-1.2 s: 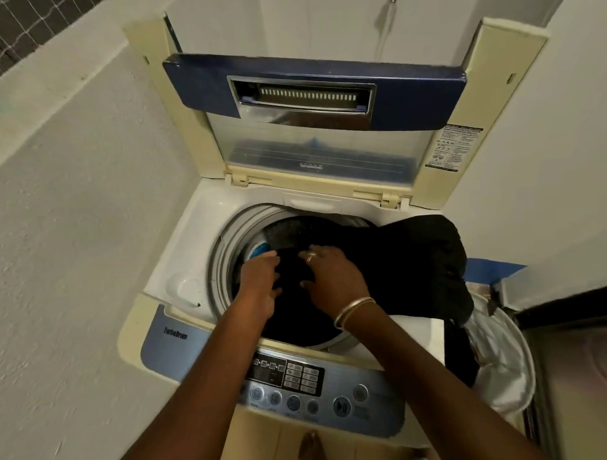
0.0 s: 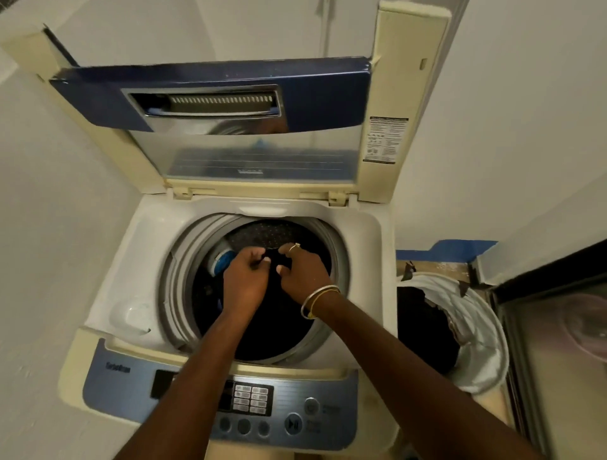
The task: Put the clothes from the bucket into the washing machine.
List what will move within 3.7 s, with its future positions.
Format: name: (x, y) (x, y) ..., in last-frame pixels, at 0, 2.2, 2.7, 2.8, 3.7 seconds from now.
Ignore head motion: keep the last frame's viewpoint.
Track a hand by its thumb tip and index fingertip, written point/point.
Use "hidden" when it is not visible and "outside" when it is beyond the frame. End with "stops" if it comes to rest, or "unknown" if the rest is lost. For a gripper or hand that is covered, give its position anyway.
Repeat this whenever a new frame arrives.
black garment: (272, 304) (272, 319) (272, 319) (272, 319) hidden
black garment: (425, 327) (512, 253) (318, 217) (279, 235) (259, 299)
left hand: (266, 260)/(264, 250) (504, 254)/(477, 240) unknown

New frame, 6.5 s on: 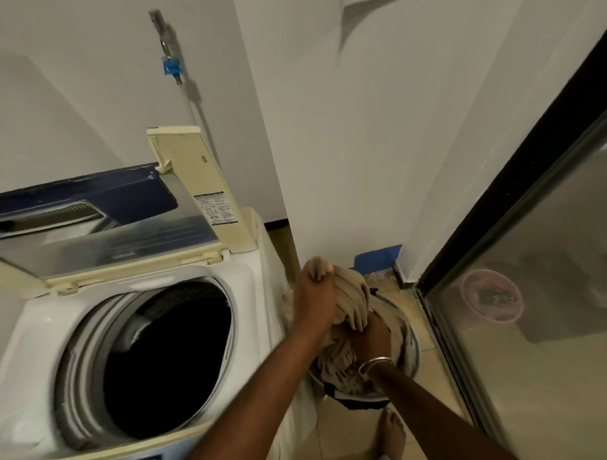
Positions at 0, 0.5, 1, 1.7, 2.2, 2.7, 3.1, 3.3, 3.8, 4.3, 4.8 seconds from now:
large tan cloth: (343, 318) (328, 295) (333, 292) (321, 247) (213, 277) (233, 297) (238, 301) (223, 313) (231, 332) (226, 344) (194, 318)
left hand: (325, 263)/(329, 269) (355, 333)/(304, 265) (336, 266)/(317, 274) (327, 232)/(288, 213) (76, 287)/(95, 280) (116, 346)/(130, 345) (115, 308)/(119, 298) (135, 275)/(139, 264) (253, 341)/(272, 269) (212, 327)/(219, 272) (90, 337)/(93, 328)
right hand: (348, 319)/(357, 309) (344, 255)/(349, 242) (334, 260)/(354, 225) (358, 278)/(363, 269) (231, 273)/(234, 253) (114, 335)/(125, 304) (132, 352)/(144, 335) (130, 329)/(143, 319) (257, 346)/(277, 268) (242, 314)/(246, 292) (96, 323)/(111, 298)

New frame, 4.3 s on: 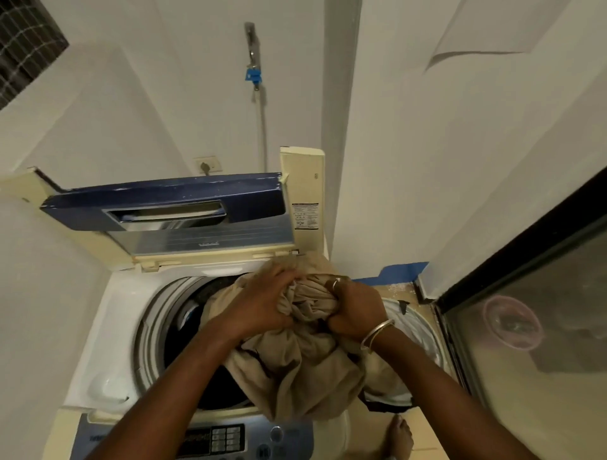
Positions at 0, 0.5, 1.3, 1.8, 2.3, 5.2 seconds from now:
large tan cloth: (299, 337) (256, 311) (273, 334) (287, 315) (285, 319) (242, 365)
left hand: (300, 321)/(307, 273) (191, 315)/(184, 307) (276, 304)/(275, 282) (358, 343)/(362, 288) (353, 312)/(350, 294) (233, 339)/(227, 345)
right hand: (324, 313)/(325, 294) (198, 304)/(207, 283) (280, 302)/(281, 286) (367, 364)/(372, 297) (373, 319)/(367, 308) (249, 333)/(250, 325)

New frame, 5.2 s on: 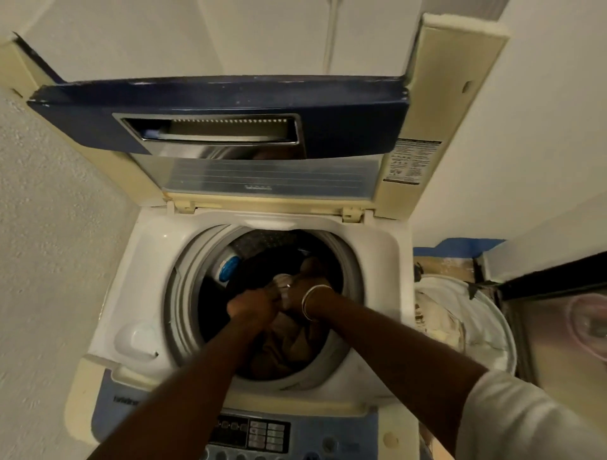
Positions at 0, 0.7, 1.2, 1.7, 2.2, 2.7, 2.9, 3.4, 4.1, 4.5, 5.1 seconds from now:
large tan cloth: (285, 337) (277, 325) stops
cream patterned sheet: (438, 322) (438, 322) (438, 322) (416, 321) (437, 314) (500, 304) (518, 324) (584, 260) outside outside (577, 250)
left hand: (274, 303)/(267, 308) (497, 249)/(501, 242) (445, 304)/(449, 306) (415, 333)/(415, 333) (438, 334)/(428, 321) (475, 292)/(464, 285) (521, 288)/(501, 268) outside (283, 227)/(296, 239) (605, 264)/outside unknown
right hand: (295, 302)/(296, 291) (488, 262)/(492, 251) (454, 314)/(453, 304) (430, 336)/(436, 316) (444, 326)/(438, 317) (521, 320)/(527, 297) (494, 359)/(521, 325) (474, 327)/(511, 309) outside outside (482, 294)/(525, 267)

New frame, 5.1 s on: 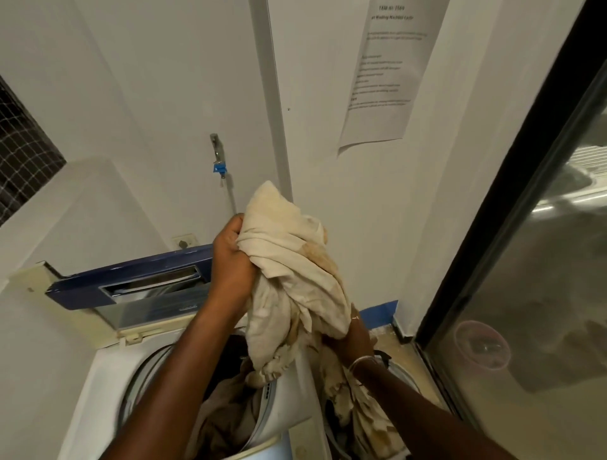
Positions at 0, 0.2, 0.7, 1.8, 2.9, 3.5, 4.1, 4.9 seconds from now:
cream patterned sheet: (299, 289) (273, 286) (291, 290) (248, 275) (282, 306) (227, 283) (224, 362) (195, 304)
left hand: (251, 224)/(257, 234) (181, 249)/(184, 246) (216, 347)/(183, 297) (160, 241)/(155, 227) (286, 265)/(296, 239) (132, 306)/(115, 276) (257, 317)/(237, 256) (91, 286)/(82, 261)
right hand: (319, 328)/(342, 308) (343, 297)/(344, 300) (304, 226)/(311, 211) (318, 289)/(321, 286) (291, 312)/(333, 260) (341, 263)/(340, 252) (239, 285)/(233, 262) (301, 299)/(303, 290)

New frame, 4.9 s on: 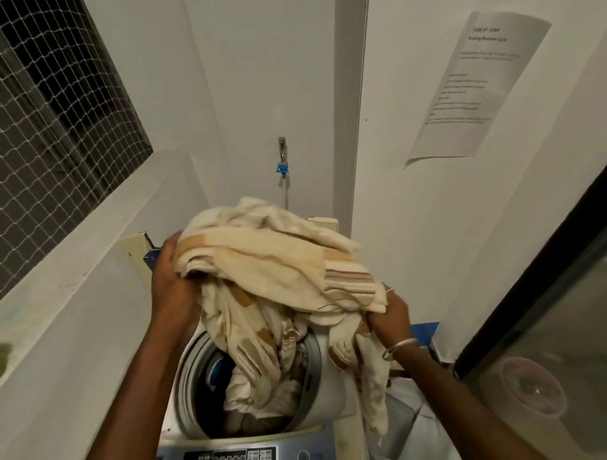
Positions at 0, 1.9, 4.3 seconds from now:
cream patterned sheet: (280, 285) (249, 347) hidden
left hand: (205, 255)/(199, 233) (236, 374)/(210, 377) unknown
right hand: (364, 298)/(364, 291) (218, 295)/(225, 270) unknown

